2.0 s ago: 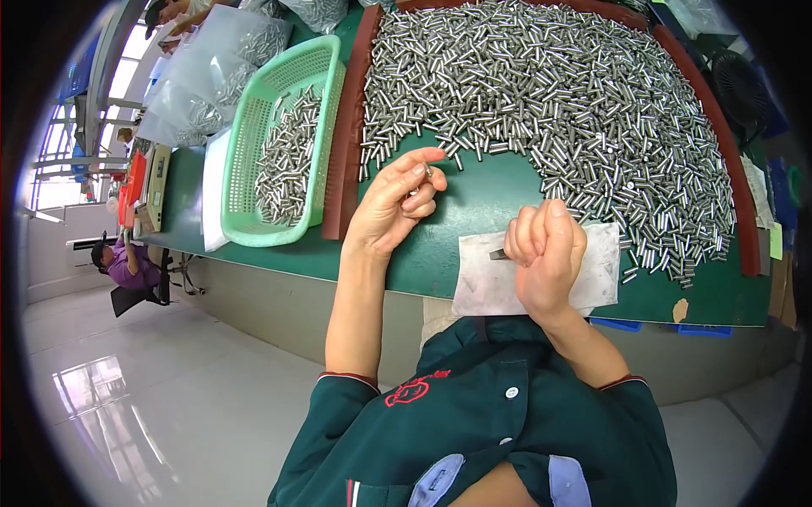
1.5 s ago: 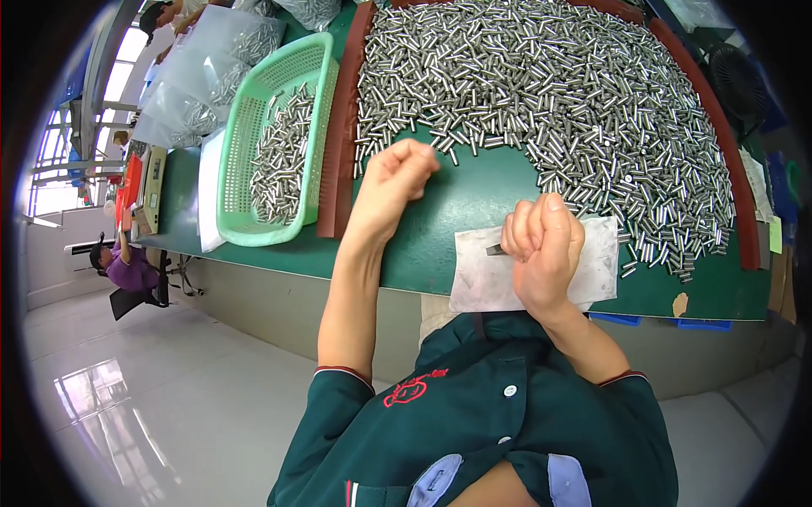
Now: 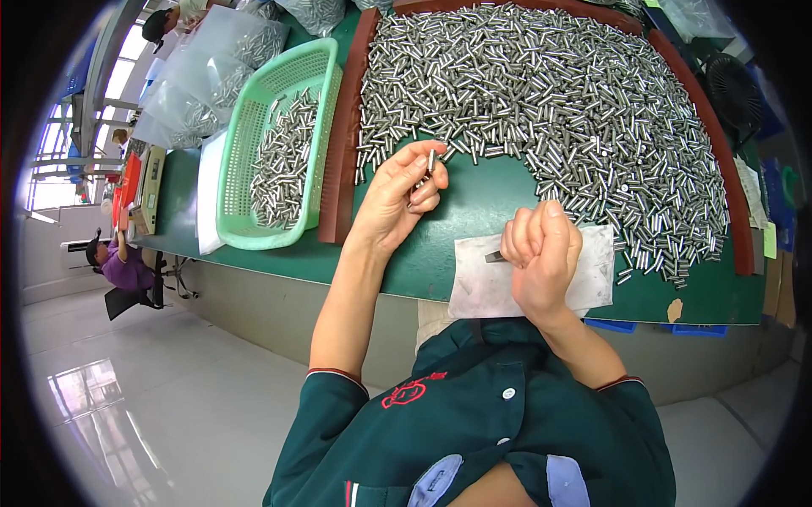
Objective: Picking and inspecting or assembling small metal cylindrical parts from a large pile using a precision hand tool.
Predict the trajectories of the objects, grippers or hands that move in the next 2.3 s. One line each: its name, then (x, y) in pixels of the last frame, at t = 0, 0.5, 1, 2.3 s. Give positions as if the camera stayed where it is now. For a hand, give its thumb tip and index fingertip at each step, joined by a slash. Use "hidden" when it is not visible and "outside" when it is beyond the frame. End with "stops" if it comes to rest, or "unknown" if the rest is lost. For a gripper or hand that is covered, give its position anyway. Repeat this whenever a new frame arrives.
small metal pin: hidden hidden (474, 162) (452, 159)
left hand: (419, 158)/(438, 150) (414, 156)/(437, 156) (458, 164)/(464, 156) (443, 156)/(454, 157)

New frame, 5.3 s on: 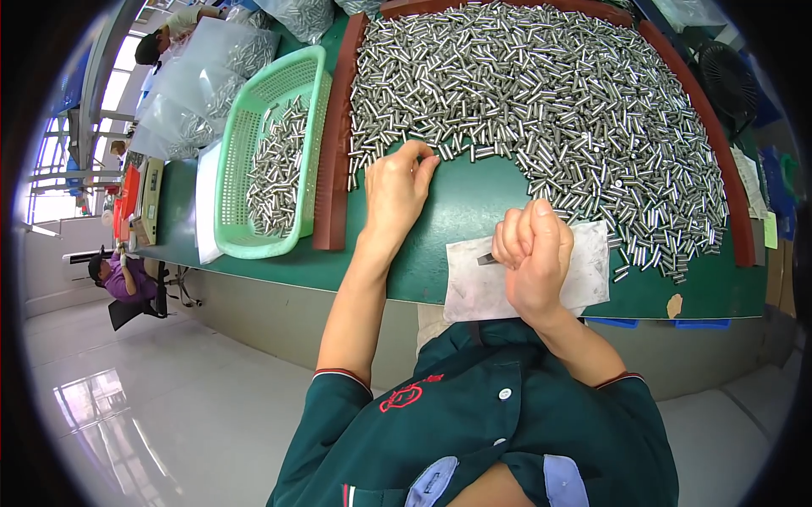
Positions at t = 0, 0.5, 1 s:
left hand: (432, 160)/(424, 158) (409, 154)/(421, 156) (409, 156)/(422, 162)

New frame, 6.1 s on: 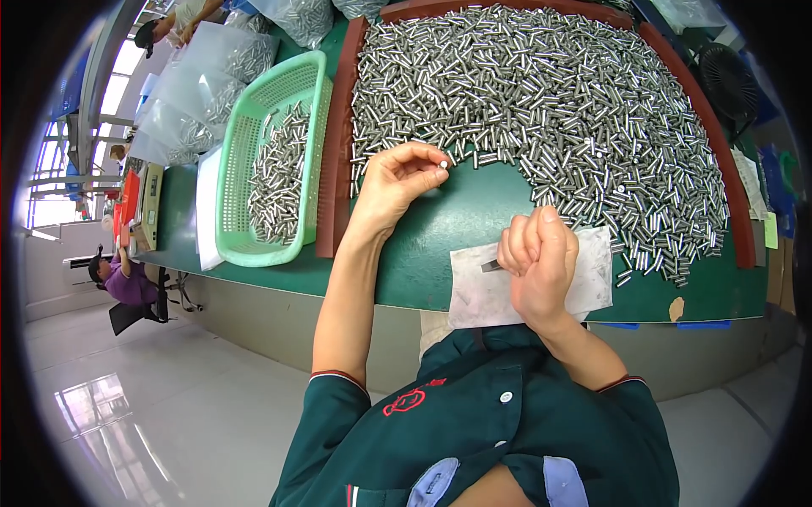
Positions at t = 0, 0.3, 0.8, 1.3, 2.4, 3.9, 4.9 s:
small metal pin: (443, 165) (469, 232) (476, 255) (475, 255) (476, 256) (464, 241) hidden
left hand: (442, 176)/(443, 164) (457, 239)/(459, 225) (465, 261)/(465, 256) (466, 259)/(465, 257) (465, 261)/(463, 257) (463, 249)/(464, 238) (422, 158)/(419, 150)

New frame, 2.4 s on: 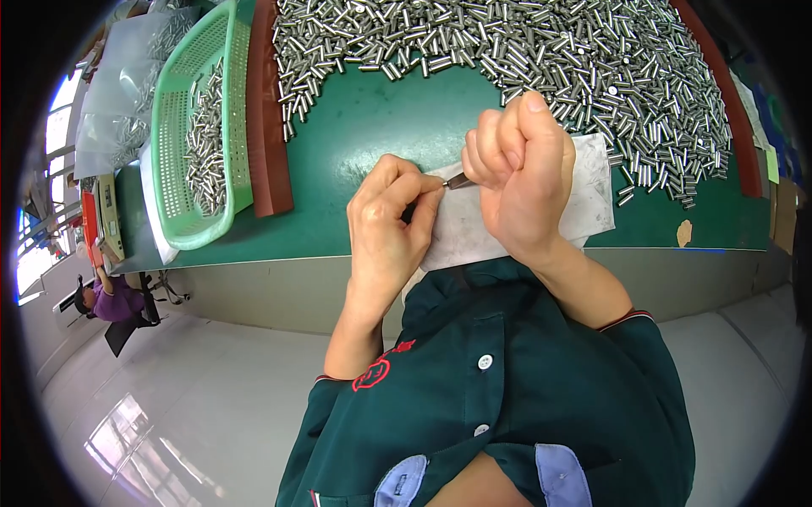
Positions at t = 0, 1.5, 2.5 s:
small metal pin: (444, 184) (426, 167) hidden
left hand: (431, 192)/(428, 187) (426, 178)/(425, 164) (363, 81)/(357, 72)

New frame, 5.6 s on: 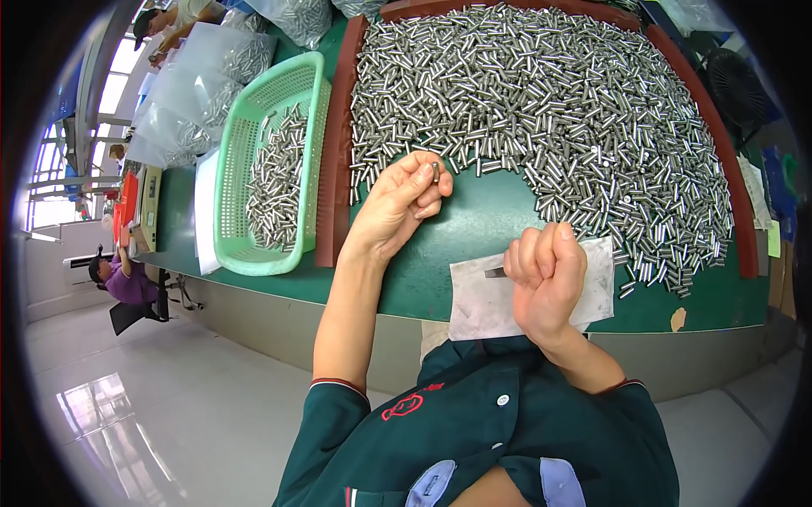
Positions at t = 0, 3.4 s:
left hand: (426, 165)/(438, 167) (450, 157)/(450, 157)

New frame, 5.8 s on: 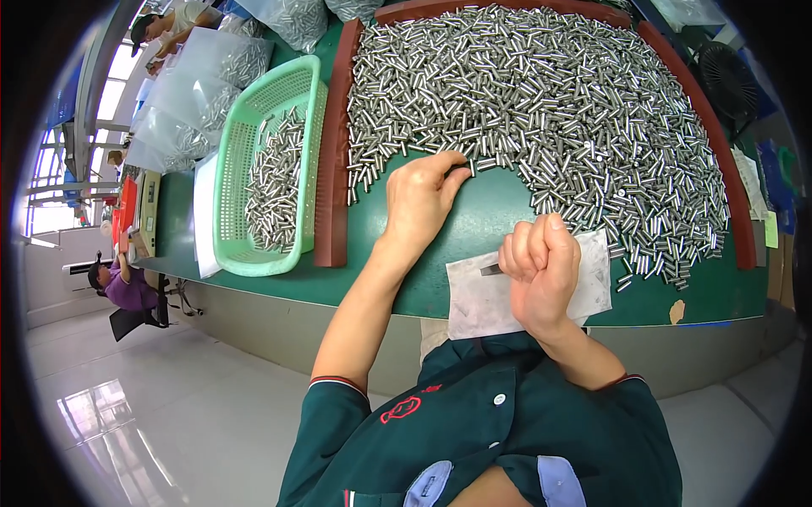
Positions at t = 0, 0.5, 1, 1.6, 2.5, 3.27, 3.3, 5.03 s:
metal blade tool: (491, 270) (492, 272) (493, 273) (517, 261) (531, 270) (521, 271) (521, 268) hidden
small metal pin: hidden (443, 155) (456, 166) (495, 269) (506, 267) (499, 257) (494, 246) hidden
left hand: (462, 173)/(455, 165) (426, 155)/(431, 153) (448, 174)/(451, 164) (483, 276)/(477, 273) (491, 276)/(487, 272) (482, 260)/(479, 259) (478, 250)/(475, 249) (461, 177)/(459, 170)

